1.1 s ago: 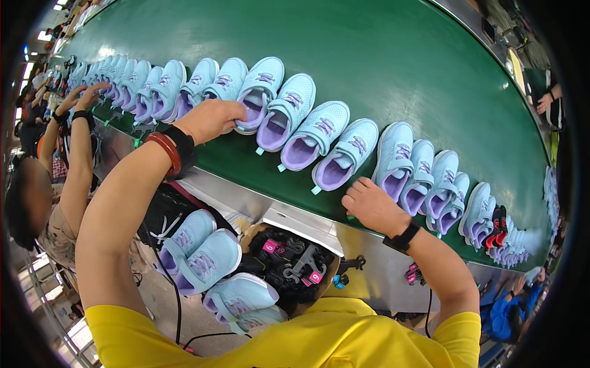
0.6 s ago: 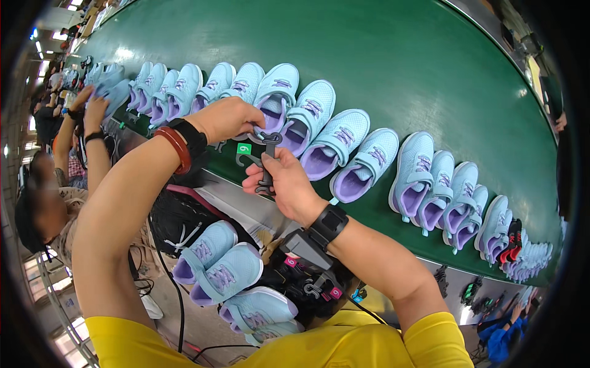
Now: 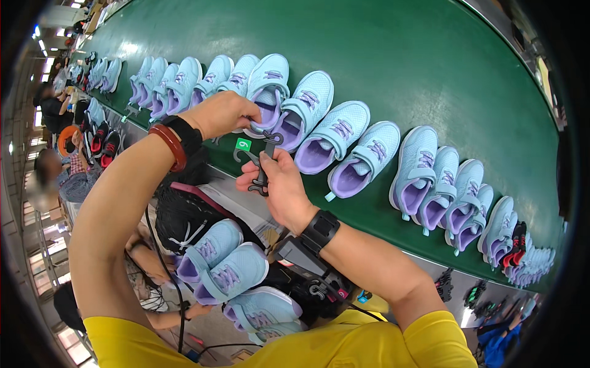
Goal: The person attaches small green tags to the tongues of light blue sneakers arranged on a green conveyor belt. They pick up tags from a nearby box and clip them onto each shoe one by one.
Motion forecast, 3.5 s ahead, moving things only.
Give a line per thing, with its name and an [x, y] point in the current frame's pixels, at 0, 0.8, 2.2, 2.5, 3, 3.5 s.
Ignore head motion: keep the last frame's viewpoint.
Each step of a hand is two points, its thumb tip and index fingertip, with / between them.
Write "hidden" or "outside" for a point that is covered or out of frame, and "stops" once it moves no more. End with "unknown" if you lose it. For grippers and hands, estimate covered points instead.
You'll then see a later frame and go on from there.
black plastic shoe hanger with green size tag: [261, 158] [240, 135] [257, 136] [263, 143] [245, 148] hidden
light blue sneaker with purple lining: [267, 92] [262, 93] [249, 99] [239, 97] [256, 97] [260, 99]
light blue sneaker with purple lining: [303, 109] [296, 106] [296, 98] [292, 101] [295, 88] [289, 89]
left hand: [247, 125]/[256, 119] [228, 137]/[255, 128] [235, 139]/[242, 136] [243, 139]/[248, 133] [211, 138]/[237, 134] [289, 189]/[316, 158]
right hand: [263, 153]/[257, 156] [282, 138]/[281, 133] [284, 138]/[287, 136] [276, 144]/[281, 140] [294, 133]/[293, 122] [399, 231]/[416, 196]

